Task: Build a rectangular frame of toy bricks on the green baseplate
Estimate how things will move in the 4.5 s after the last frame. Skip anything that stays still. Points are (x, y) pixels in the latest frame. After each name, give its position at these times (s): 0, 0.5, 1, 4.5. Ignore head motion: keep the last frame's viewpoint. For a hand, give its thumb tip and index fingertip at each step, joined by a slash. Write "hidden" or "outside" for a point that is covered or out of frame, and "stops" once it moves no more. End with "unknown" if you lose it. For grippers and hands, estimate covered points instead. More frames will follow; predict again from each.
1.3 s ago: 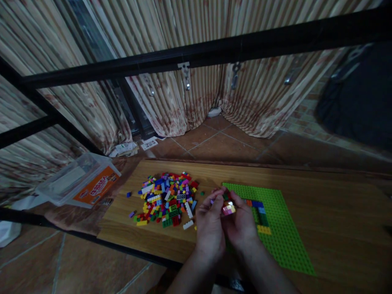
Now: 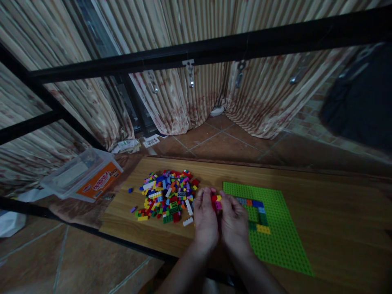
left hand: (210, 189)/(214, 193) (219, 192)/(221, 194) (205, 192)/(210, 192) (192, 269)/(209, 264)
right hand: (220, 192)/(215, 199) (221, 193)/(217, 197) (222, 190)/(219, 197) (195, 203)/(204, 191)

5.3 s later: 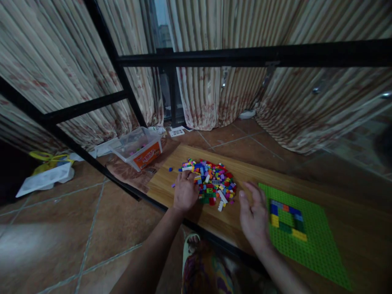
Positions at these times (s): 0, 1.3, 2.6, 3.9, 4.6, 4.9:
handful of red, yellow, orange and white bricks: hidden (258, 192) (257, 198) (252, 197) (244, 193) hidden
left hand: (195, 185)/(198, 177) (262, 196)/(254, 191) (249, 189)/(254, 193) (247, 192)/(248, 190) (235, 181)/(236, 177) (194, 165)/(193, 156)
right hand: (244, 193)/(243, 184) (272, 188)/(263, 184) (267, 194)/(258, 193) (259, 190)/(254, 186) (250, 190)/(241, 185) (243, 191)/(237, 186)

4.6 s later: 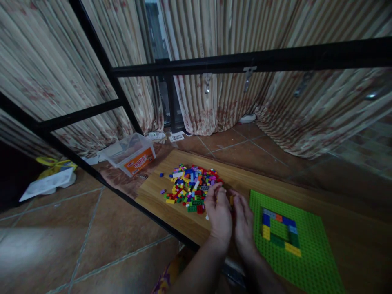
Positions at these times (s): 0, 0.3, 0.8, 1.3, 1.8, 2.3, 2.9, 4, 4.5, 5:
small cluster of green, blue and red bricks: hidden hidden hidden hidden (238, 192) (244, 198) (239, 202) (235, 201) (232, 200) (231, 204)
long light blue brick: hidden hidden hidden hidden hidden hidden hidden (238, 205) (232, 235) (232, 235)
left hand: (221, 188)/(223, 184) (183, 171)/(183, 161) (180, 172)/(189, 170) (196, 170)/(198, 168) (246, 196)/(247, 198) (249, 198)/(251, 197) (242, 195)/(243, 196) (234, 200)/(234, 199) (225, 195)/(229, 194) (217, 188)/(221, 194)
right hand: (236, 198)/(229, 192) (230, 199)/(227, 193) (237, 197)/(231, 193) (225, 198)/(229, 188) (249, 189)/(241, 181) (254, 190)/(243, 192) (240, 192)/(238, 188) (243, 195)/(238, 193) (243, 194)/(238, 191) (248, 193)/(244, 192)

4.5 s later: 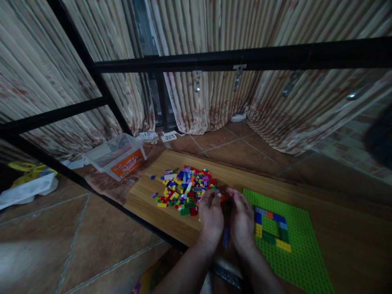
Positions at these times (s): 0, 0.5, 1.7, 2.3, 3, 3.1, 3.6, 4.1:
long light blue brick: (226, 238) (226, 238) (216, 220) (217, 215) (217, 215) (217, 215) (217, 215) hidden
left hand: (218, 196)/(222, 194) (209, 190)/(214, 195) (181, 179)/(181, 171) (169, 176)/(170, 170) (173, 180)/(176, 176) (175, 180)/(177, 176) (179, 177)/(179, 179) (185, 182)/(188, 179)
right hand: (235, 195)/(231, 191) (241, 193)/(237, 191) (215, 227)/(221, 198) (209, 250)/(205, 256) (196, 221)/(189, 213) (191, 220)/(186, 211) (188, 218)/(187, 212) (207, 209)/(204, 203)

